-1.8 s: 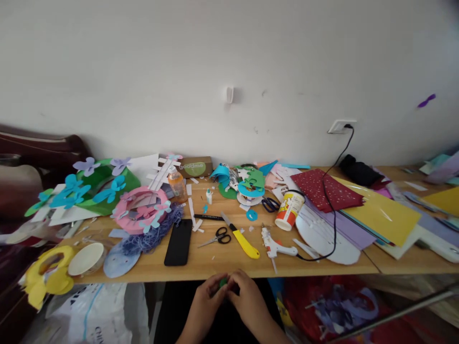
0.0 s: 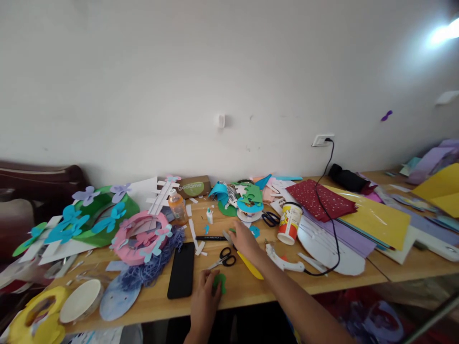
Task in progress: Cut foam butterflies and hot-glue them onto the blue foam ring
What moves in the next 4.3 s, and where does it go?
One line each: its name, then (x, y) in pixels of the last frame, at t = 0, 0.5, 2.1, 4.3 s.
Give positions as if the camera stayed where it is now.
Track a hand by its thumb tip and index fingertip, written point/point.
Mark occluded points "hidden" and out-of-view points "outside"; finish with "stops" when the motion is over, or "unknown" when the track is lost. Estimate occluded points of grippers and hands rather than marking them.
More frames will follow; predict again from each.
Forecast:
blue foam sheet: (219, 191) (219, 191) (241, 204) outside
right hand: (231, 234)/(229, 227) (255, 205)/(252, 206) (240, 198)/(237, 193) outside

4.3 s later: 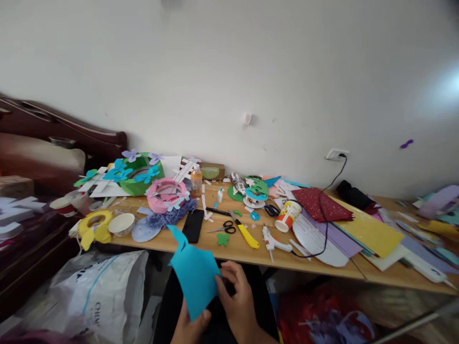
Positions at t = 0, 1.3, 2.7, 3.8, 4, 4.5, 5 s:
blue foam sheet: (195, 274) (168, 276) (201, 272) (208, 280) (196, 277) (189, 284) (196, 299)
black-handled scissors: (225, 228) hidden (225, 315) (237, 316) outside outside (250, 335)
left hand: (204, 304)/(200, 276) (186, 278)/(189, 280) (209, 287)/(205, 295) (216, 304)/(203, 319) (210, 294)/(203, 293) (205, 301)/(202, 274) (211, 317)/(209, 280)

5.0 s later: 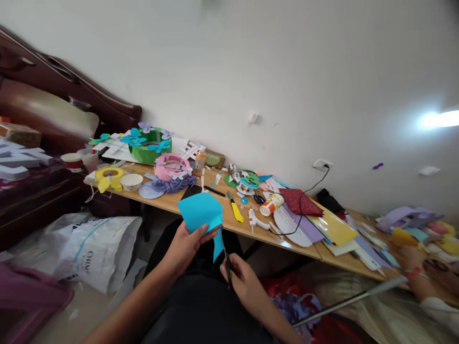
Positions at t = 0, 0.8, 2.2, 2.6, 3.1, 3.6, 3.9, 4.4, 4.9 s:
blue foam sheet: (201, 211) (207, 219) (212, 224) (213, 229) (216, 232) (218, 235) (220, 243) (219, 250) (210, 248)
black-handled scissors: (227, 261) (232, 267) (234, 268) (234, 269) (235, 270) (235, 269) (237, 268) (236, 261) (240, 252)
blue foam offcut: hidden hidden hidden hidden hidden hidden hidden (236, 244) (209, 232)
left hand: (209, 224)/(208, 212) (212, 233)/(214, 222) (224, 243)/(222, 235) (219, 232)/(220, 228) (223, 234)/(223, 233) (225, 238)/(224, 236) (227, 244)/(226, 239) (226, 252)/(228, 246) (216, 250)/(216, 244)
right hand: (221, 266)/(226, 275) (224, 269)/(233, 281) (228, 269)/(233, 279) (230, 271)/(233, 281) (228, 271)/(234, 279) (231, 268)/(234, 280) (231, 267)/(235, 280) (231, 268)/(234, 279) (234, 256)/(231, 262)

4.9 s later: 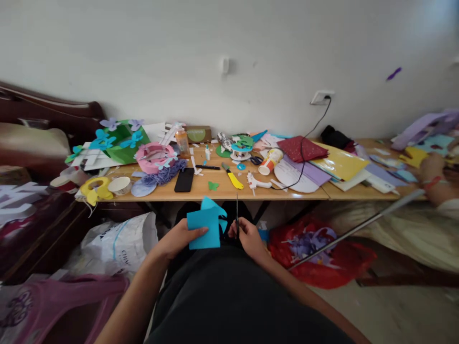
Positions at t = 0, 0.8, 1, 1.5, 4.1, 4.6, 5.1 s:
blue foam sheet: (204, 229) (183, 217) (182, 197) (200, 180) (187, 174) (187, 172) (190, 171)
black-handled scissors: (237, 222) (218, 235) (213, 236) (216, 237) (210, 191) stops
left hand: (208, 230)/(211, 223) (188, 212)/(191, 217) (188, 194)/(191, 197) (198, 177)/(198, 184) (197, 175)/(197, 181) (197, 173)/(196, 176) (200, 171)/(200, 177)
right hand: (232, 227)/(232, 233) (224, 239)/(220, 233) (223, 238)/(217, 234) (229, 233)/(222, 235) (206, 195)/(210, 205) (204, 198)/(205, 202) (206, 197)/(205, 200)

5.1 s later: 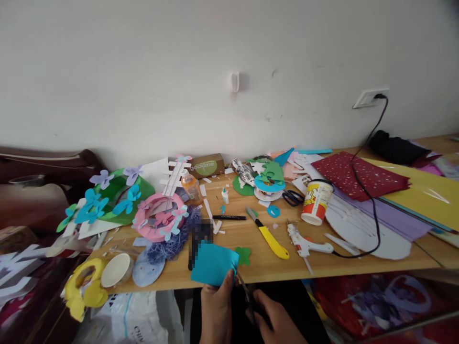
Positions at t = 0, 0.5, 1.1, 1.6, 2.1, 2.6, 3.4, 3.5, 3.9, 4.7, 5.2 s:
blue foam sheet: (214, 265) (215, 261) (220, 258) (223, 256) (228, 256) (233, 260) (235, 260) (238, 255) (238, 255) (243, 262) (247, 263)
black-handled scissors: (246, 290) (246, 286) (249, 284) (252, 282) (252, 282) (254, 288) (254, 286) (255, 282) (255, 282) (259, 285) (259, 289)
left hand: (233, 269)/(232, 268) (233, 267)/(231, 275) (232, 262)/(232, 275) (238, 263)/(231, 281) (235, 258)/(236, 266) (237, 263)/(234, 272) (240, 268)/(238, 273) (237, 265)/(237, 265) (241, 263)/(237, 263) (247, 268)/(245, 276) (245, 274)/(245, 279)
right hand: (249, 313)/(245, 309) (250, 307)/(243, 301) (254, 304)/(246, 288) (261, 301)/(252, 294) (263, 300)/(253, 287) (264, 307)/(256, 301) (266, 305)/(256, 295) (266, 302)/(257, 289) (266, 302)/(256, 287) (272, 307)/(261, 298) (272, 308)/(263, 302)

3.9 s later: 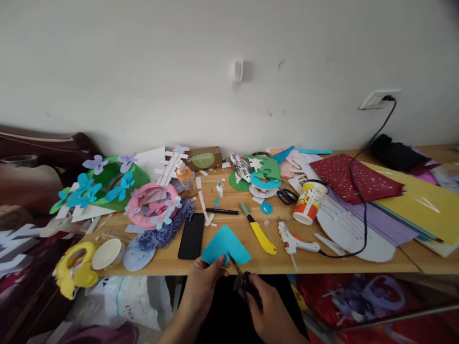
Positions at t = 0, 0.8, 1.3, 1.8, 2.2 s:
blue foam sheet: (225, 248) (229, 256) (233, 257) (233, 261) (235, 267)
black-handled scissors: (240, 274) (243, 277) (243, 281) (244, 281) (244, 287)
left hand: (227, 256)/(224, 256) (232, 262)/(230, 268) (230, 266)/(229, 271) (225, 264)/(229, 264) (221, 261)/(224, 258)
right hand: (248, 293)/(241, 279) (253, 298)/(244, 289) (253, 299)/(246, 293) (255, 298)/(247, 295) (254, 302)/(245, 299)

